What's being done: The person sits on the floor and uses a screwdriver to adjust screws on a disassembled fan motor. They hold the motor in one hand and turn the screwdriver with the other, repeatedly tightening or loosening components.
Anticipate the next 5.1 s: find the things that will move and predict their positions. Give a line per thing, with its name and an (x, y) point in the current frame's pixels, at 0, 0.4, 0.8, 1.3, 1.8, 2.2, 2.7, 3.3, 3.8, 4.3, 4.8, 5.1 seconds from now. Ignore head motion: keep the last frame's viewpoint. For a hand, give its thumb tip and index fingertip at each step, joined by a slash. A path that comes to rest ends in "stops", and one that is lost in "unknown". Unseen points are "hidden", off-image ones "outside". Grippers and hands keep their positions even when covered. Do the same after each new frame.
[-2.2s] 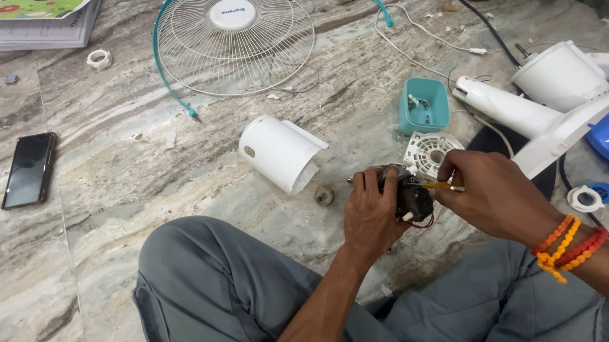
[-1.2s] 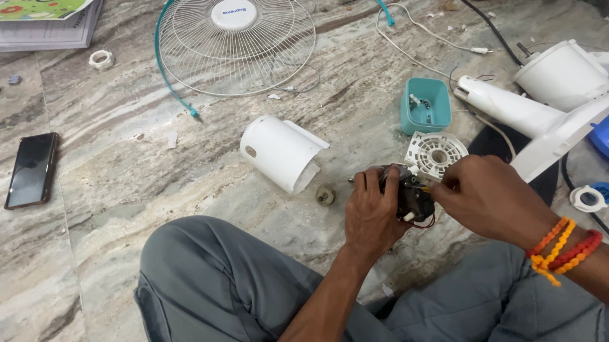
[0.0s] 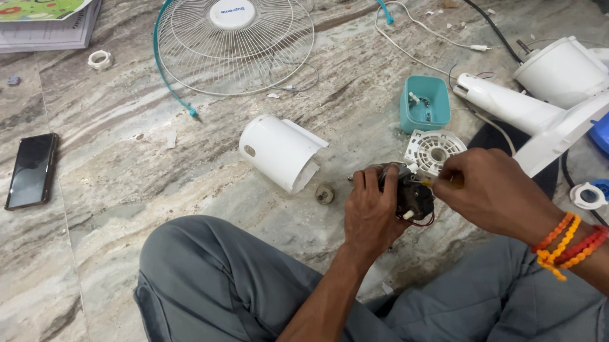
yellow-handled screwdriver: (431, 182) (430, 183) (432, 182) (433, 181) (435, 181) (434, 179) (440, 179) (431, 158) (418, 157) (415, 161) (424, 151) (420, 153)
right hand: (430, 182)/(452, 186) (429, 183)/(454, 187) (441, 187)/(463, 195) (445, 187)/(476, 200) (441, 184)/(464, 191) (439, 184)/(459, 185) (446, 184)/(466, 181) (417, 179)/(431, 178) (412, 180)/(431, 179) stops

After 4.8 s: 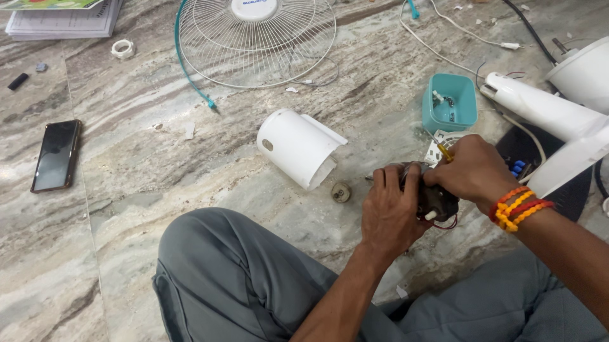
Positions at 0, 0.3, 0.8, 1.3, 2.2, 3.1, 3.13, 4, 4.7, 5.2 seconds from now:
yellow-handled screwdriver: (444, 151) (441, 154) (436, 154) (435, 154) (446, 150) (465, 187) (465, 187) (458, 185) stops
right hand: (429, 179)/(449, 178) (427, 179)/(450, 180) (426, 180)/(447, 179) (426, 180)/(448, 178) (425, 174)/(451, 179) (468, 196)/(481, 198) (467, 196)/(480, 198) (468, 189)/(487, 205) (468, 189)/(488, 191) (462, 187)/(478, 181)

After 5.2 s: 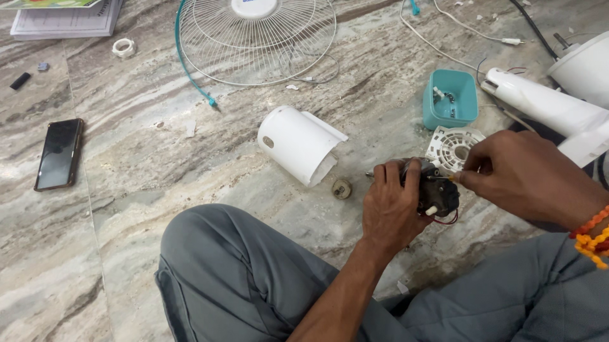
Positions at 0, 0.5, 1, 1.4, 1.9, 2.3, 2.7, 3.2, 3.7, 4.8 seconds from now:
black fan motor: (429, 186) (429, 186) (428, 186) (429, 186) (429, 186) (429, 187) (429, 187) (429, 188) (432, 185) (421, 171)
yellow-handled screwdriver: (455, 177) (458, 176) (461, 176) (464, 176) (463, 153) (448, 158) (434, 159) (431, 158) (447, 148) (437, 218)
left hand: (430, 217)/(415, 161) (430, 217)/(416, 161) (430, 217)/(414, 162) (431, 218)/(416, 161) (432, 217)/(416, 160) (430, 217)/(416, 161) (431, 217)/(416, 160) (430, 219)/(417, 161) (431, 218)/(418, 160) (441, 197)/(402, 148)
right hand: (460, 181)/(476, 175) (453, 180)/(469, 172) (455, 184)/(471, 170) (465, 188)/(477, 176) (466, 158)/(477, 159) (437, 175)/(456, 168) (430, 175)/(448, 174) (433, 175)/(448, 174) (440, 168)/(460, 168) (433, 228)/(432, 224)

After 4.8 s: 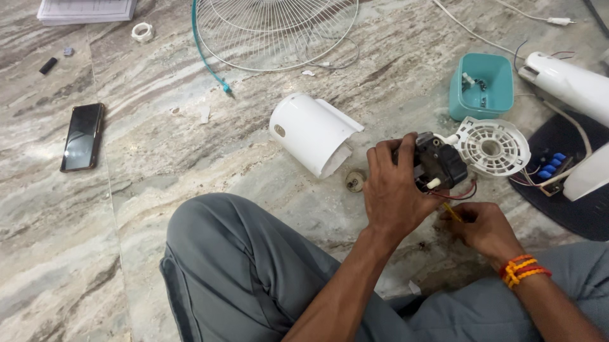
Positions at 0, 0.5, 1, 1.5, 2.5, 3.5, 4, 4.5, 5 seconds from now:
black fan motor: (431, 162) (430, 164) (419, 164) (429, 166) (429, 171) (429, 170) (429, 168) (387, 153) (388, 162)
yellow-handled screwdriver: (453, 213) (446, 211) (438, 210) (453, 211) (541, 211) (475, 177) (501, 195) (468, 211) (412, 209)
left hand: (453, 190)/(412, 137) (449, 192)/(413, 137) (432, 191)/(403, 137) (445, 195)/(413, 138) (440, 199)/(416, 143) (437, 201)/(417, 145) (442, 194)/(414, 139) (418, 159)/(358, 146) (419, 166)/(370, 168)
right hand: (447, 223)/(447, 219) (444, 223)/(450, 216) (436, 220)/(441, 212) (445, 218)/(453, 218) (521, 215)/(511, 207) (443, 183)/(466, 168) (481, 185)/(479, 191) (445, 208)/(452, 192) (394, 206)/(423, 163)

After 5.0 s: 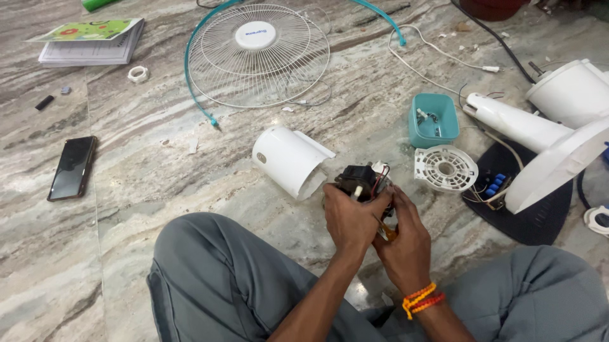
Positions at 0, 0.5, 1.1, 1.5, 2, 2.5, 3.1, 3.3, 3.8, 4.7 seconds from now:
black fan motor: (363, 187) (383, 184) (374, 181) (368, 179) (354, 173) (366, 175) (380, 185) stops
yellow-handled screwdriver: (386, 230) (406, 226) (421, 202) (427, 194) (401, 201) (442, 197) (427, 192) (425, 189) (420, 188) hidden
left hand: (390, 190)/(347, 193) (396, 209)/(363, 167) (395, 211)/(353, 157) (398, 216)/(338, 154) (378, 189)/(341, 163) (385, 194)/(343, 156) (392, 210)/(360, 157) stops
right hand: (370, 227)/(393, 188) (385, 217)/(409, 192) (407, 186)/(401, 186) (402, 181)/(401, 189) (376, 201)/(375, 210) (441, 209)/(438, 199) (431, 196)/(431, 193) (427, 192)/(430, 190) (420, 189)/(434, 195) (406, 168)/(410, 155)

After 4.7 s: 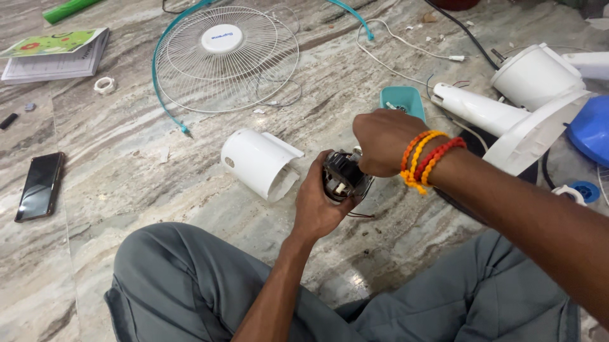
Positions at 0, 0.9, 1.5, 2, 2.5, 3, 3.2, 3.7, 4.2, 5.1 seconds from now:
right hand: (372, 157)/(375, 144) (368, 161)/(374, 152) (356, 148)/(355, 137) (348, 144)/(349, 132) (347, 148)/(348, 132) (349, 147)/(352, 133) (352, 145)/(350, 128) (355, 147)/(355, 130) stops

